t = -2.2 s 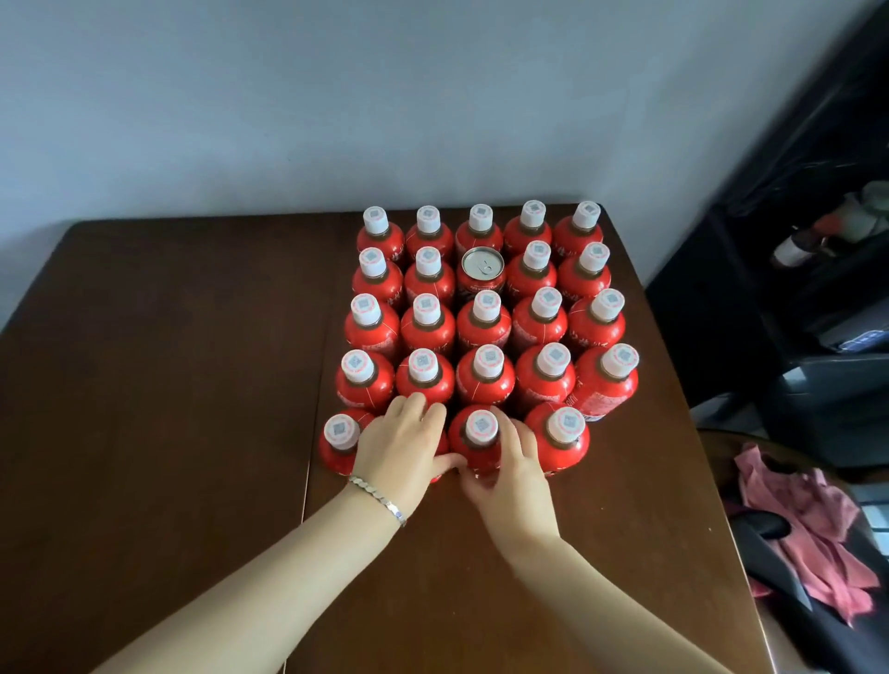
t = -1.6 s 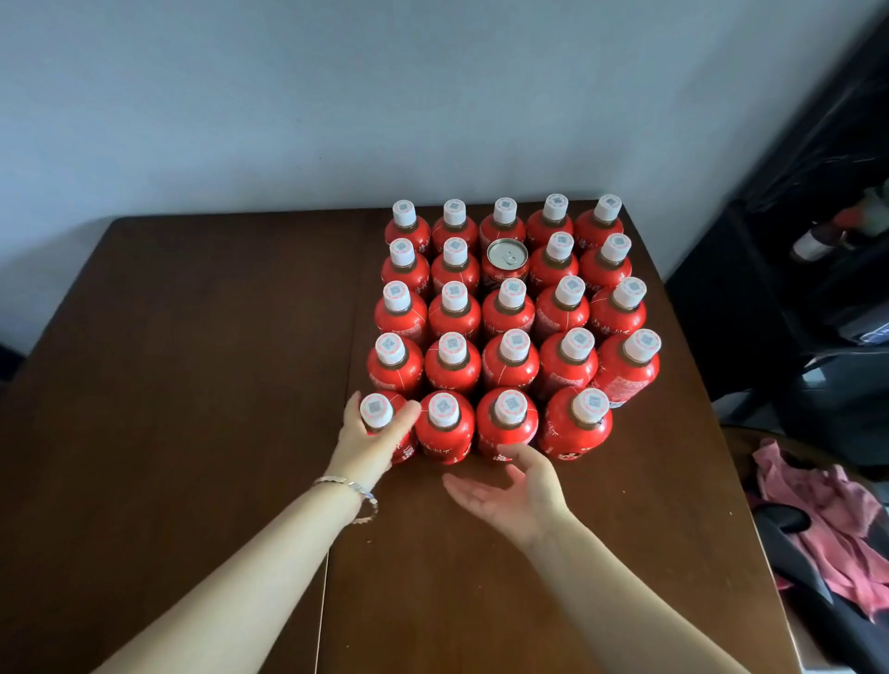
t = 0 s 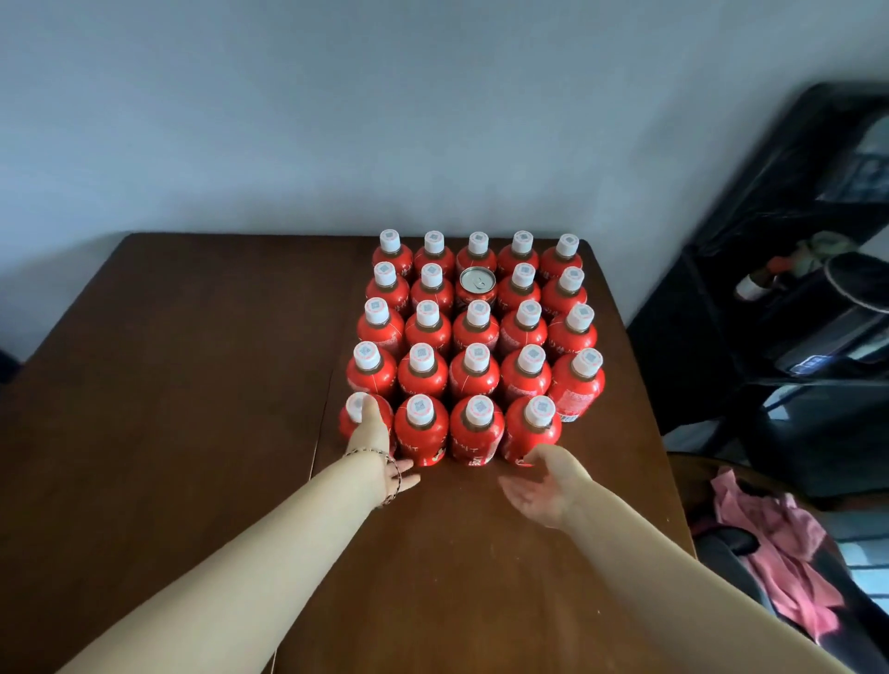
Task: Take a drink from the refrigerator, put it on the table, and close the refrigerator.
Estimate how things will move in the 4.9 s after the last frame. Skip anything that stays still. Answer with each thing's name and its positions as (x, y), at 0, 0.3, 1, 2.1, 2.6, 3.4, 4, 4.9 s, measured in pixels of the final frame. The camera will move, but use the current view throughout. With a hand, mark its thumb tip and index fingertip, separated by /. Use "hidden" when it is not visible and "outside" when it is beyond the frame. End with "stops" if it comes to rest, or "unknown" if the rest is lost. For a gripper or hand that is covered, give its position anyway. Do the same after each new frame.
right hand: (521, 467)/(517, 461) (548, 507)/(541, 510) unknown

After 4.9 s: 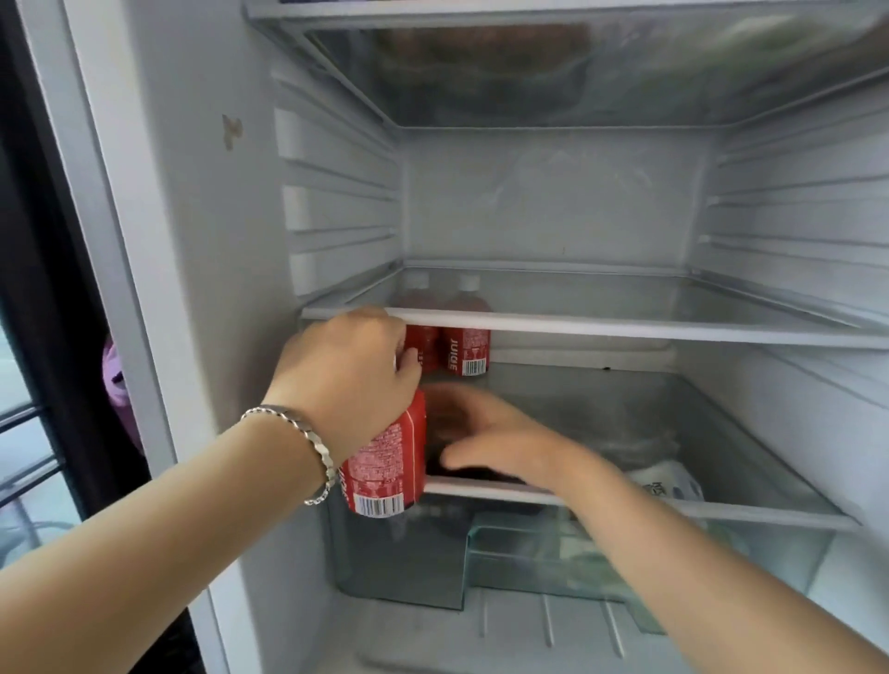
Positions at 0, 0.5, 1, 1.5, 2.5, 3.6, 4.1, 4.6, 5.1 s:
red juice bottle: (385, 447) (372, 437) (377, 443) (360, 504) (237, 609) (251, 639) outside hidden hidden
red juice bottle: (467, 336) (460, 322) (480, 410) (469, 424) (387, 509) (398, 536) (396, 570) outside hidden
red juice bottle: (418, 333) (418, 333) (418, 333) (418, 333) (414, 320) (471, 432) (481, 506) outside hidden
left hand: (415, 333)/(390, 358) (402, 324)/(382, 346) (446, 329)/(383, 369) (486, 486)/(434, 352) (426, 424)/(363, 425) (429, 442)/(365, 454) (433, 473)/(353, 482) outside unknown
right hand: (426, 468)/(407, 400) (427, 355)/(466, 338) (432, 454)/(484, 389) (438, 495)/(463, 376) (388, 352)/(434, 331) (430, 339)/(451, 359) (404, 411)/(443, 390) outside unknown

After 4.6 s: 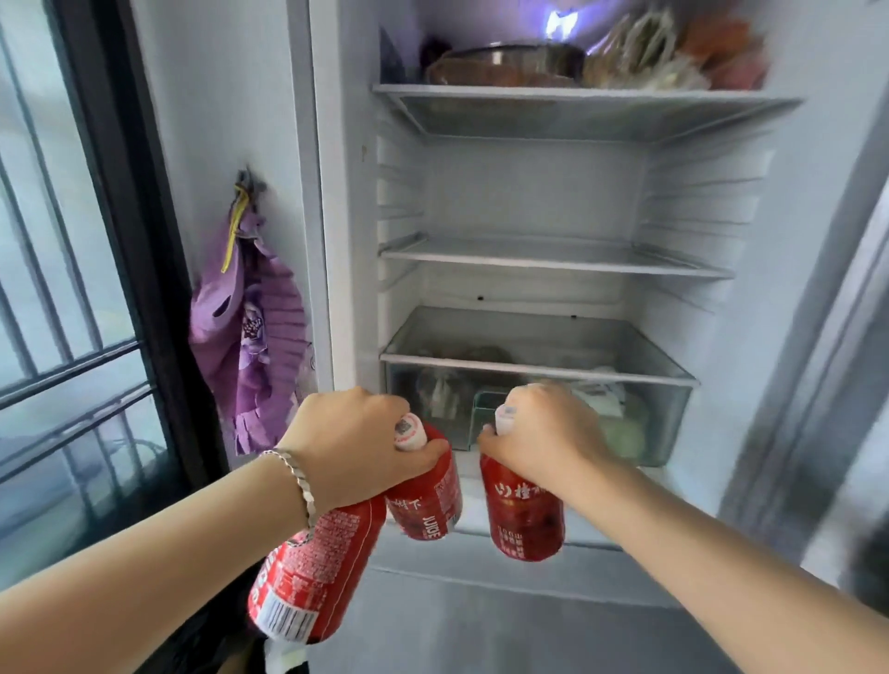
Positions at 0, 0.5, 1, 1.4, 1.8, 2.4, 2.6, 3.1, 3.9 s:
red juice bottle: (317, 559) outside hidden hidden hidden hidden hidden hidden outside
red juice bottle: (424, 486) outside hidden hidden hidden hidden hidden outside outside
red juice bottle: (522, 500) hidden hidden hidden hidden hidden hidden outside (271, 500)
refrigerator door: (854, 403) (854, 403) outside outside hidden hidden hidden (634, 342) (468, 269)
left hand: (458, 430)/(403, 432) outside unknown
right hand: (480, 418)/(506, 427) outside unknown

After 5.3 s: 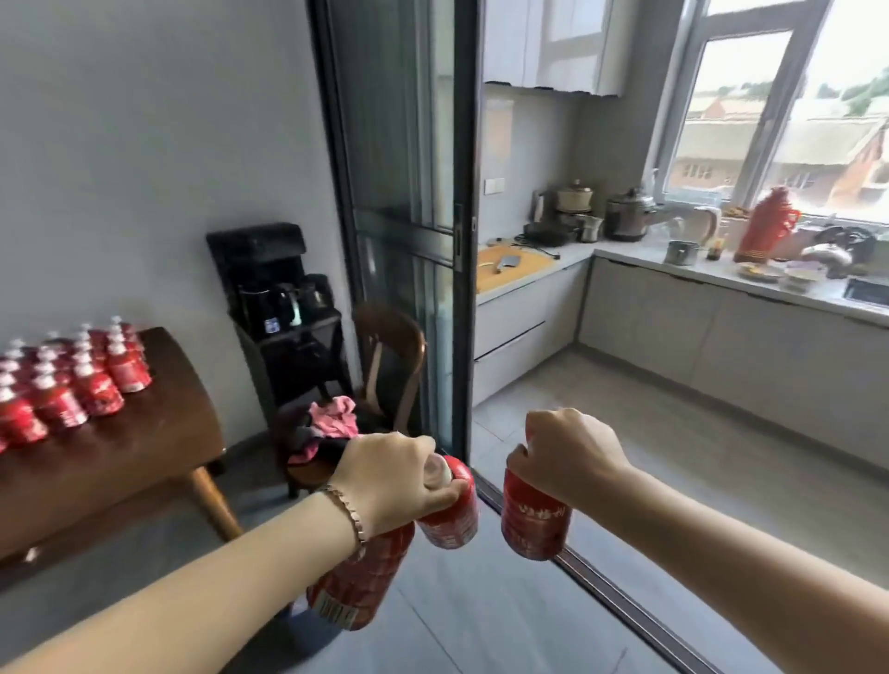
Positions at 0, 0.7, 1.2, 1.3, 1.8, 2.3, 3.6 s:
red juice bottle: (361, 567) outside outside outside outside outside outside
red juice bottle: (447, 503) (67, 413) outside outside outside outside outside
red juice bottle: (536, 507) (153, 413) (89, 398) (82, 394) (88, 387) stops
left hand: (475, 479)/(427, 462) (80, 392)/(37, 403) outside outside outside outside outside
right hand: (510, 435)/(525, 432) (115, 377)/(134, 377) (65, 369)/(84, 369) (61, 370)/(81, 369) (68, 366)/(87, 370) outside outside

